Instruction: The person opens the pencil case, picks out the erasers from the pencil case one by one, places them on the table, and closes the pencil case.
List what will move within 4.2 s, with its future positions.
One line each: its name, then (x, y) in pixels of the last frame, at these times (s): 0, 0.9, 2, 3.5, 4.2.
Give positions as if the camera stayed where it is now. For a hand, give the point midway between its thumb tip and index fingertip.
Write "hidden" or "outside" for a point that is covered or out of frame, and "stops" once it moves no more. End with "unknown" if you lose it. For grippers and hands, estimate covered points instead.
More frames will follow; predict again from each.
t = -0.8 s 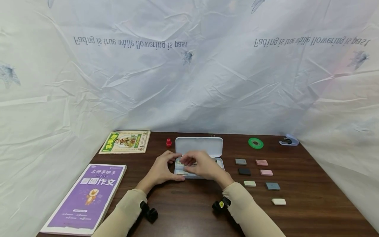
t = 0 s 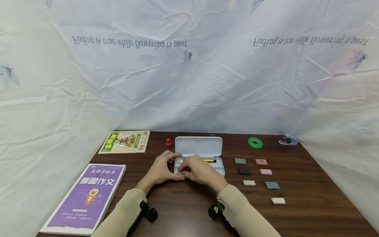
off-white eraser: (183, 173) (202, 150) (249, 189) (255, 198) (255, 198)
right hand: (180, 174) (204, 152) (254, 192) (229, 157) (217, 163)

